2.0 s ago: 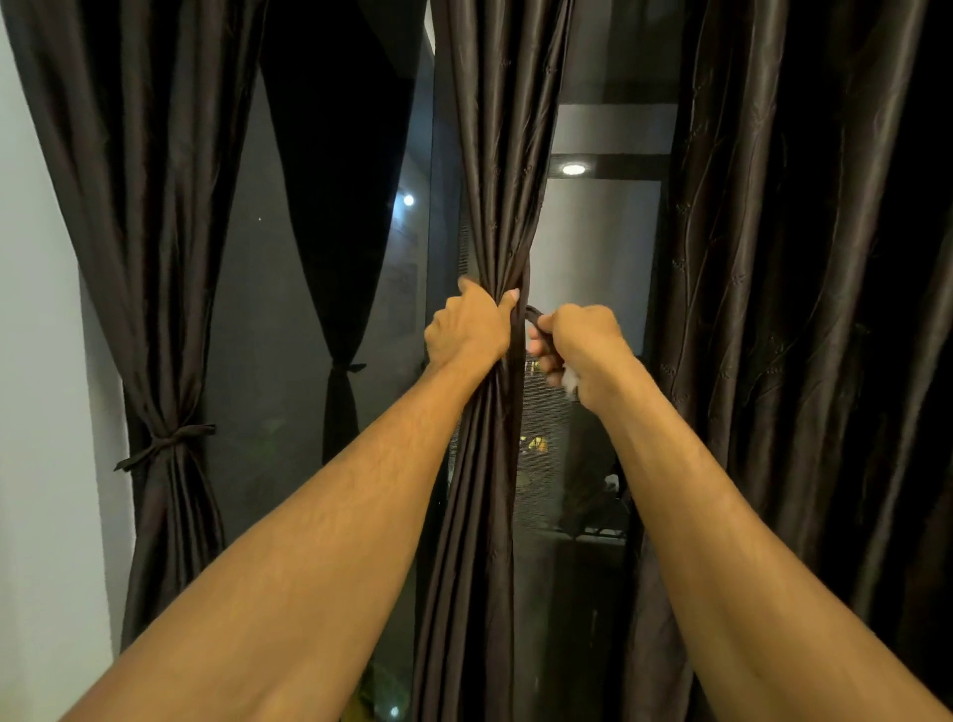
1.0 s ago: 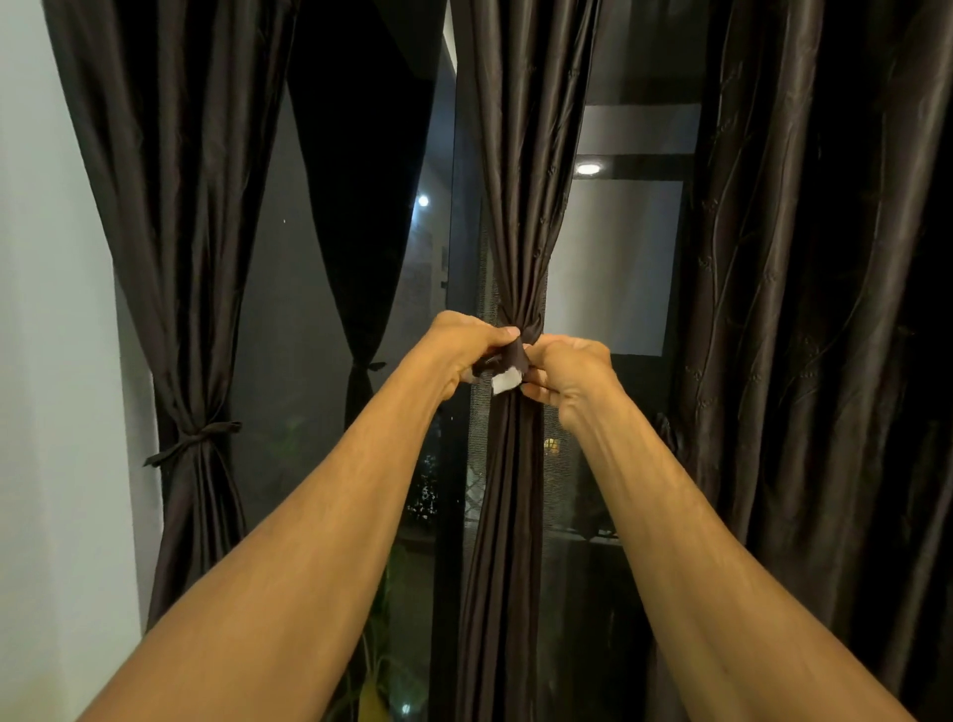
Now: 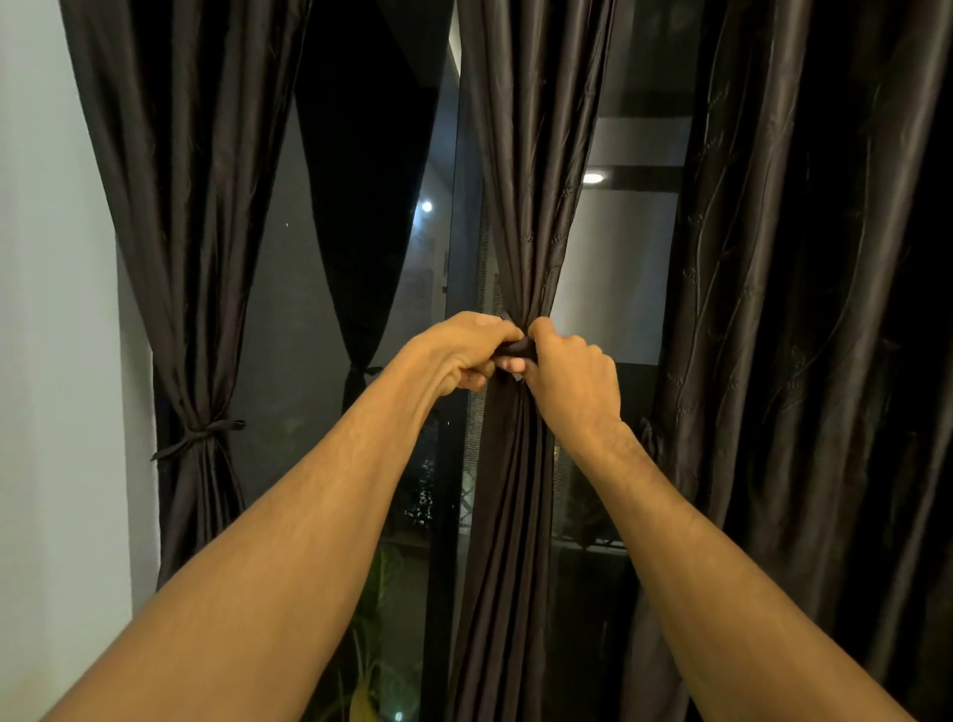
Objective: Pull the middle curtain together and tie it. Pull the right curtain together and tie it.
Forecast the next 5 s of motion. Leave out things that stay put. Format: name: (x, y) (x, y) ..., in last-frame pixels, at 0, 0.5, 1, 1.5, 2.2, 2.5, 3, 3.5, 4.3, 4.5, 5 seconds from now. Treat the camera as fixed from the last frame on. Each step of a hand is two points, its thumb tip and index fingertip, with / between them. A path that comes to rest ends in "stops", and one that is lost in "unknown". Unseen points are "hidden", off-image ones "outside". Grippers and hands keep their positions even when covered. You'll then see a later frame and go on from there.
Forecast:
dark brown curtain: (527, 298) (537, 303) (544, 300) (534, 308) (532, 302) (535, 301) (533, 305) (538, 303) (523, 324) stops
brown fabric tie with white ends: (515, 348) (523, 347) (525, 344) (528, 352) (518, 347) (526, 344) (528, 340) (533, 336) (520, 335) stops
left hand: (514, 333)/(519, 347) (520, 349)/(526, 356) (515, 357)/(533, 351) (503, 368)/(519, 360) (499, 366)/(523, 353) (505, 355)/(527, 354) (475, 352)/(487, 363) (477, 349)/(485, 351) (563, 449)/(554, 467) (600, 457)/(588, 478) (663, 461)/(642, 456)
right hand: (516, 351)/(537, 336) (532, 346)/(551, 341) (537, 346)/(537, 367) (521, 355)/(535, 352) (527, 350)/(539, 349) (544, 345)/(559, 348) (578, 334)/(561, 323) (582, 339)/(569, 329) (590, 458)/(588, 464) (642, 476)/(643, 488) (747, 505)/(771, 490)

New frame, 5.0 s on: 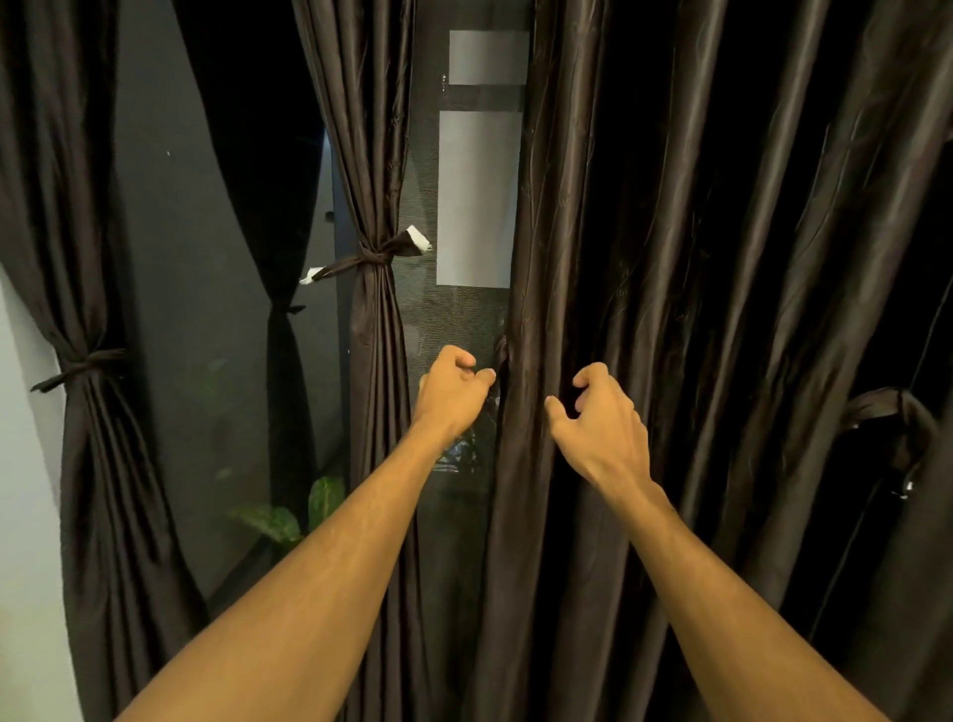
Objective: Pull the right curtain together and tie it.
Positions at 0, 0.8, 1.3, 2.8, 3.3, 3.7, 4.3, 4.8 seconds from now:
dark brown curtain: (677, 320) (670, 318) (674, 313) (712, 327) (705, 327) (702, 330) (710, 331) (719, 326)
left hand: (489, 364)/(476, 362) (507, 364)/(503, 349) (537, 344)/(526, 357) (612, 357)/(587, 367) (598, 358)/(590, 368) (598, 357)/(594, 371) (624, 355)/(613, 367) (637, 358)/(624, 364)
right hand: (549, 395)/(574, 383) (507, 398)/(543, 336) (519, 415)/(517, 379) (573, 413)/(583, 385) (611, 399)/(616, 376) (683, 391)/(741, 368) (635, 438)/(623, 364) (637, 435)/(628, 370)

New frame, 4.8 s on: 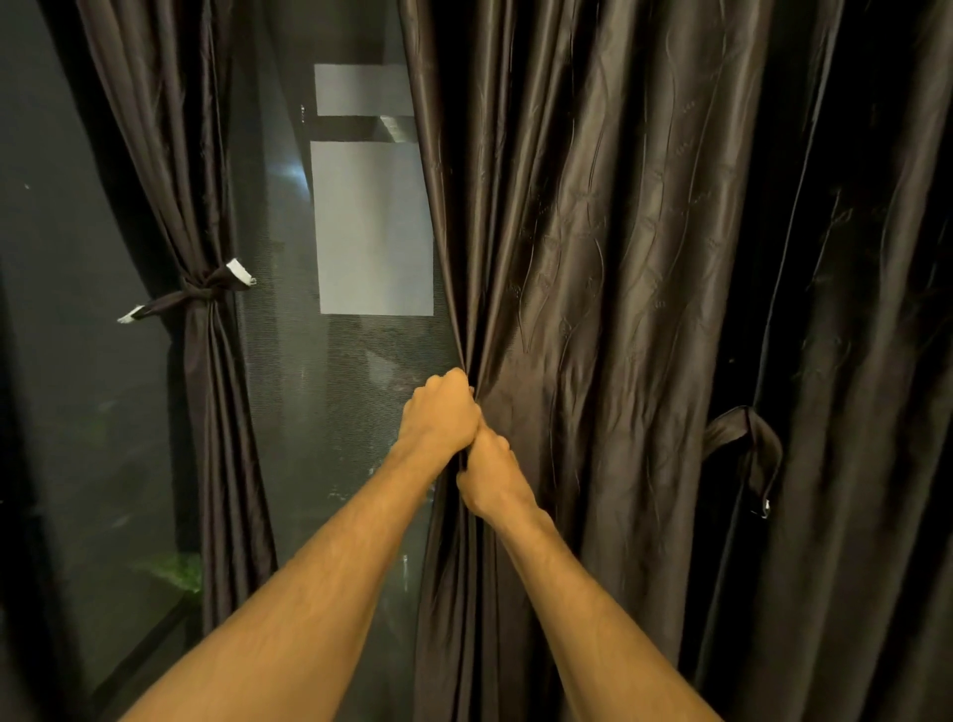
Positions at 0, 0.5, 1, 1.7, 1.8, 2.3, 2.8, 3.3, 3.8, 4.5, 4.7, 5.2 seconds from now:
dark brown curtain: (569, 350) (574, 347) (576, 355) (581, 342) (575, 337) (562, 338) (565, 341) (566, 345) (558, 341) (535, 344) stops
left hand: (466, 388)/(459, 393) (487, 389)/(467, 402) (468, 387)/(461, 394) (490, 384)/(482, 392) (493, 383)/(484, 391) (516, 387)/(508, 391) (538, 382)/(518, 399) (516, 384)/(506, 398) (511, 381)/(502, 396) (518, 389)/(510, 387) (522, 384)/(513, 391) (524, 372)/(509, 384)
right hand: (472, 468)/(469, 399) (459, 460)/(460, 441) (468, 450)/(475, 411) (600, 425)/(645, 408) (600, 425)/(629, 403) (516, 434)/(520, 396) (511, 478)/(506, 467) (555, 414)/(558, 405) (614, 424)/(655, 409) (550, 416)/(547, 418) (530, 419)/(521, 428) (503, 430)/(518, 408)

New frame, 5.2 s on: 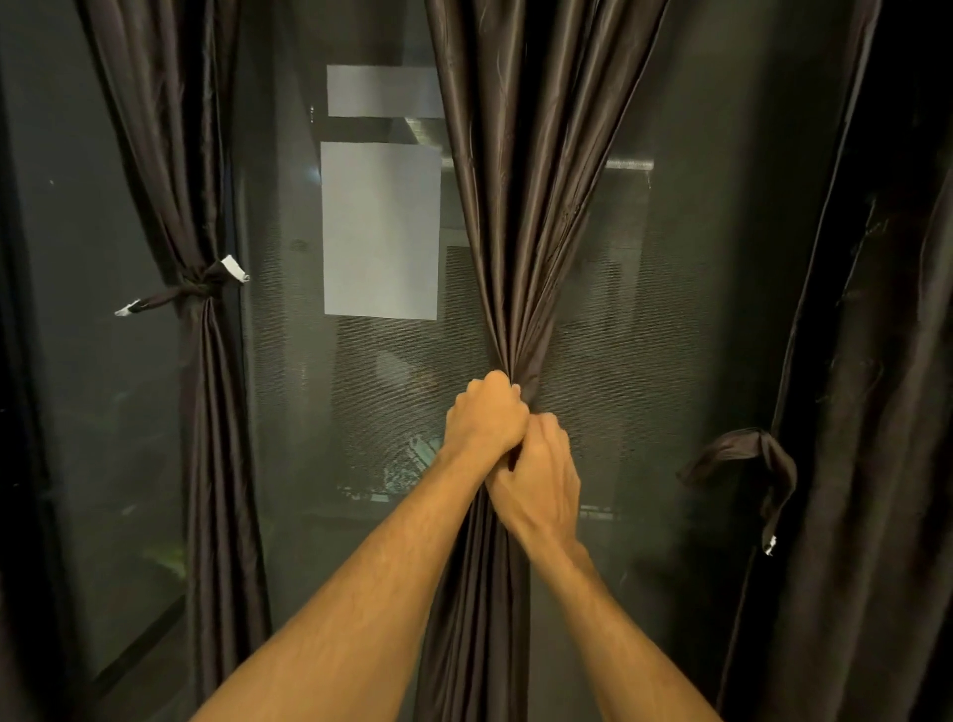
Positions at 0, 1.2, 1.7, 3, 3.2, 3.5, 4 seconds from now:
brown fabric tie with white ends: hidden (474, 455) (559, 397) (502, 451) (497, 438) (496, 441) (516, 444)
left hand: (516, 382)/(502, 395) (568, 396)/(530, 417) (554, 395)/(536, 409) (497, 391)/(507, 401) (497, 408)/(507, 406) (510, 415)/(501, 407) (515, 407)/(506, 409)
right hand: (491, 443)/(508, 421) (521, 450)/(498, 435) (545, 434)/(562, 410) (512, 437)/(503, 449) (511, 433)/(514, 446) (503, 437)/(504, 445) (508, 443)/(503, 434)

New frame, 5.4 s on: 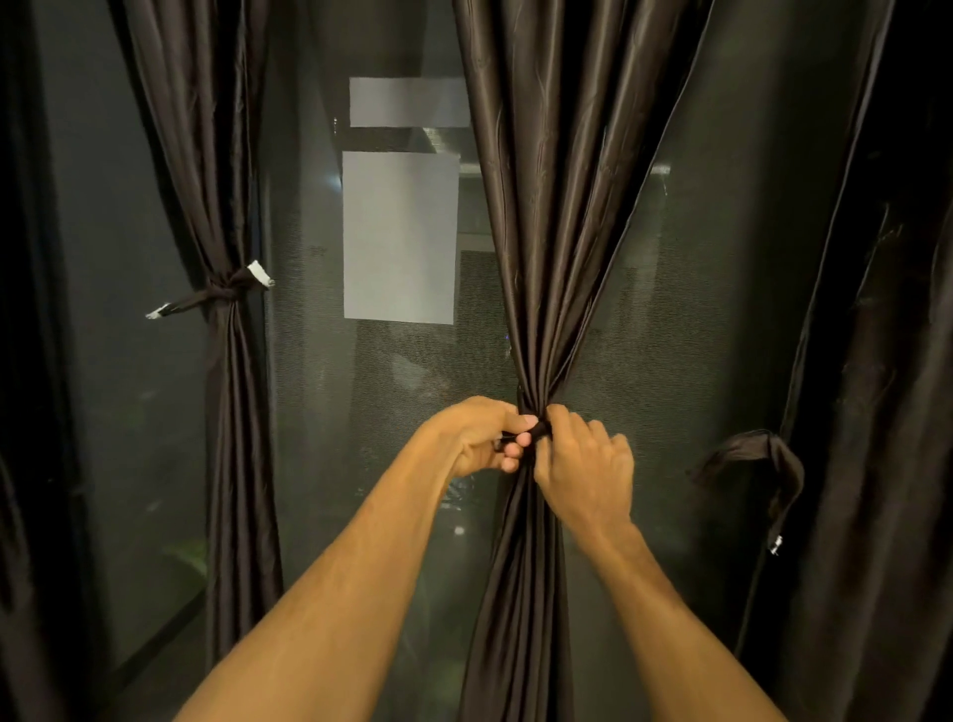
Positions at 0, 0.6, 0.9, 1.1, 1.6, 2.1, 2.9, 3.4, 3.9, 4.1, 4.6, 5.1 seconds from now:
brown fabric tie with white ends: (536, 430) (529, 425) (534, 425) (524, 419) (531, 424) (536, 424) (535, 425) (531, 416) (531, 419) (535, 420) (542, 406) (531, 407)
left hand: (533, 427)/(530, 430) (528, 430)/(528, 429) (528, 431)/(537, 424) (523, 432)/(534, 426) (525, 436)/(527, 430) (524, 435)/(531, 423) (517, 436)/(534, 424) (515, 433)/(533, 421) (515, 433)/(528, 424) (513, 431)/(525, 425) (501, 434)/(511, 430) (511, 447)/(512, 475)
right hand: (553, 439)/(558, 435) (542, 409)/(548, 425) (536, 402)/(541, 423) (527, 409)/(539, 427) (538, 428)/(540, 431) (551, 418)/(548, 427) (552, 427)/(551, 428) (553, 411)/(540, 395) (552, 420)/(539, 409) (553, 408)/(545, 409) (588, 383)/(577, 393) (570, 410)/(569, 424)

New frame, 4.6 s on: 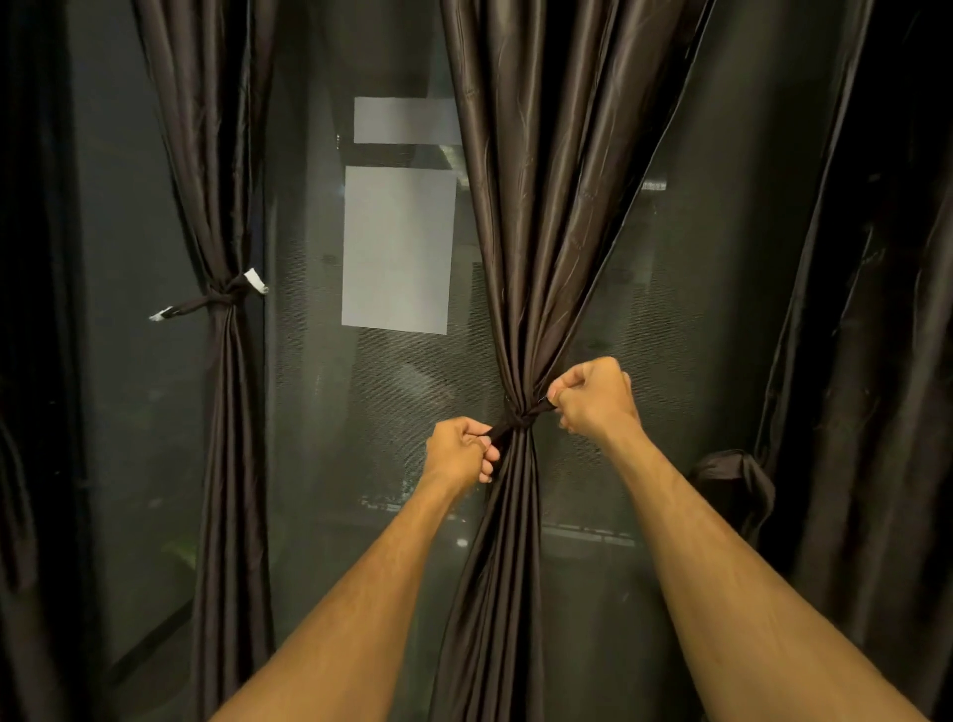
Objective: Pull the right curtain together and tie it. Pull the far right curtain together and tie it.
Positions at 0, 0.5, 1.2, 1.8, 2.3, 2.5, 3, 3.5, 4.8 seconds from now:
dark brown curtain: (867, 365) (867, 365) (867, 365) (867, 365) outside outside outside outside outside
left hand: (478, 443)/(488, 439) (487, 456)/(484, 483) (627, 509)/(623, 538) (817, 508)/(764, 483) (775, 484)/(785, 448) (785, 491)/(804, 465) (825, 476)/(797, 473) (827, 479)/(820, 492) (914, 502)/(890, 520)
right hand: (563, 396)/(551, 404) (543, 421)/(543, 435) (680, 551)/(670, 551) (867, 553)/(895, 528) (807, 559)/(817, 475) (756, 538)/(795, 470) (769, 534)/(762, 492) (928, 550)/outside unknown

